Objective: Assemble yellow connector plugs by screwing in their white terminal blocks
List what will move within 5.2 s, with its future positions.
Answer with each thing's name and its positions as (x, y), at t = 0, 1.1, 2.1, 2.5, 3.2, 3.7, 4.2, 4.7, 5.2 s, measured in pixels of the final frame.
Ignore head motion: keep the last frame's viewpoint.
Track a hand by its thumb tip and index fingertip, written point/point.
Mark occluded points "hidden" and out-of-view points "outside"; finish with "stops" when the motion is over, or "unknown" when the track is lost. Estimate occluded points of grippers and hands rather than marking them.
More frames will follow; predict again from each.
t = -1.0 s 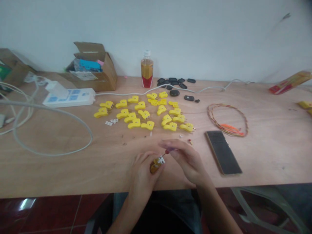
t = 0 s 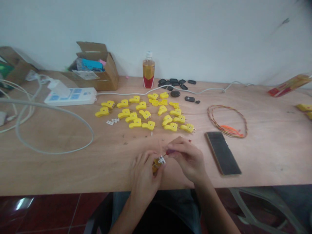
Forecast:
yellow plug body with white terminal block: (158, 164) (158, 164) (148, 148) (151, 164) (152, 162) (151, 164) (150, 165) (146, 161) (150, 161)
screwdriver with purple and red handle: (168, 153) (169, 144) (189, 149) (188, 148) (181, 147) (178, 148) (172, 138) (175, 138) (177, 137)
left hand: (160, 163)/(161, 158) (160, 163)/(160, 158) (148, 140)/(151, 140) (155, 163)/(156, 157) (144, 167)/(148, 157) (144, 169)/(147, 166) (142, 165)/(147, 164) (140, 165)/(141, 166) (141, 164)/(141, 165)
right hand: (170, 153)/(166, 148) (171, 143)/(173, 133) (190, 148)/(195, 138) (189, 147)/(194, 137) (182, 145)/(187, 137) (179, 147)/(184, 139) (171, 137)/(172, 134) (176, 137)/(179, 134) (178, 137)/(181, 134)

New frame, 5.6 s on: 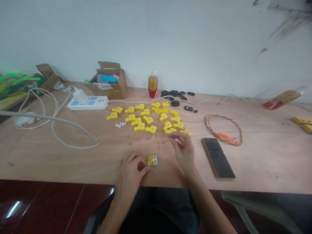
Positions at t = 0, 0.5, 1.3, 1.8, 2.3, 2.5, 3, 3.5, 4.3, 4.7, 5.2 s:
screwdriver with purple and red handle: (173, 138) (171, 138) (170, 140) (172, 151) (174, 156) (172, 157) (170, 157) (167, 155) (163, 153) (159, 154) (159, 153)
left hand: (148, 166)/(145, 168) (148, 165)/(148, 162) (147, 164)/(149, 163) (151, 158)/(151, 152) (153, 157)/(155, 158) (153, 158)/(155, 158) (152, 158)/(154, 160) (153, 164)/(152, 152) (151, 163)/(153, 154) stops
right hand: (171, 139)/(172, 136) (168, 140)/(169, 137) (169, 140)/(172, 137) (173, 151)/(182, 150) (176, 157)/(187, 155) (173, 158)/(183, 155) (171, 157)/(179, 155) (168, 156)/(173, 152) (163, 155)/(165, 150) (164, 157)/(158, 144) (163, 153)/(163, 151)

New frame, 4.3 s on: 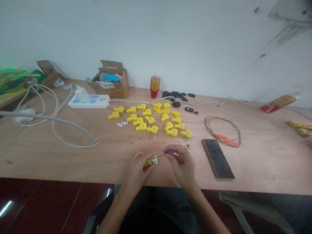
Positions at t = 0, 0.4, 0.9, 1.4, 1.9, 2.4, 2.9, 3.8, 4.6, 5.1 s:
screwdriver with purple and red handle: (166, 153) (162, 153) (162, 153) (163, 151) (163, 151) (162, 147) (162, 149) (161, 153) stops
right hand: (166, 154)/(168, 149) (167, 156)/(162, 144) (166, 152)/(167, 151) (163, 151)/(165, 153) (161, 150)/(169, 150) (166, 143)/(166, 140) (161, 149)/(165, 145) (162, 155)/(162, 152) (164, 153)/(164, 151) (163, 151)/(169, 152)

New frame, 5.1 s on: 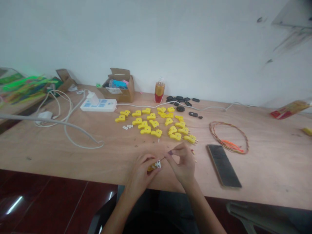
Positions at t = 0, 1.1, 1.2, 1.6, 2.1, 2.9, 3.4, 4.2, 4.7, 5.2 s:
screwdriver with purple and red handle: (167, 156) (166, 157) (165, 156) (165, 156) (165, 157) (164, 156) (189, 143) (180, 148) (168, 164) (166, 165)
left hand: (158, 168)/(160, 162) (158, 168)/(160, 162) (158, 169)/(160, 162) (158, 168)/(160, 161) (158, 168)/(160, 161) (157, 168)/(160, 160) (157, 167)/(159, 161) (152, 165)/(152, 159) (154, 165)/(157, 162) (153, 165)/(156, 166)
right hand: (167, 155)/(173, 156) (166, 156)/(170, 156) (167, 157)/(167, 155) (168, 158)/(166, 153) (166, 157)/(169, 157) (167, 157)/(168, 156) (190, 144)/(199, 143) (180, 149)/(187, 147) (173, 165)/(182, 164) (170, 166)/(178, 166)

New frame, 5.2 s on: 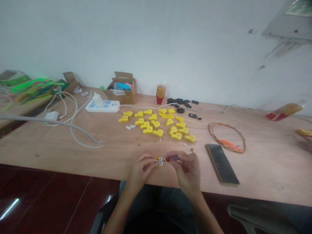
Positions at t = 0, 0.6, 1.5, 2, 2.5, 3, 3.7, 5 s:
yellow plug body with white terminal block: (158, 162) (157, 163) (156, 163) (153, 164) (155, 162) (155, 162) (152, 165) (155, 162)
screwdriver with purple and red handle: (168, 159) (168, 160) (164, 162) (166, 163) (176, 159) (179, 158) (164, 162) (160, 164)
right hand: (172, 161)/(179, 159) (171, 162)/(175, 158) (161, 167)/(162, 162) (162, 167)/(162, 165) (164, 161)/(169, 162) (166, 161)/(168, 160) (161, 164)/(157, 164) (162, 163)/(163, 157)

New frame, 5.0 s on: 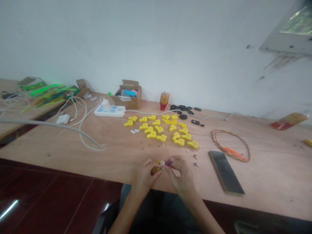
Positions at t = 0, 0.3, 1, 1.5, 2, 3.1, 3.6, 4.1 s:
screwdriver with purple and red handle: (167, 164) (167, 165) (179, 164) stops
yellow plug cover: (182, 125) (182, 125) (182, 125) (182, 125) (182, 125) (167, 164) (159, 165) (159, 166)
left hand: (159, 169)/(160, 169) (160, 170)/(161, 170) (156, 169)/(160, 173) (129, 138)/(133, 136) (136, 132)/(137, 132) (160, 158)/(164, 156) (152, 171)/(150, 156) (151, 169)/(153, 157)
right hand: (166, 167)/(167, 161) (166, 165)/(164, 163) (172, 160)/(169, 157) (171, 148)/(167, 146) (194, 130)/(194, 125) (168, 170)/(166, 161) (161, 172)/(158, 162) (163, 171)/(156, 163)

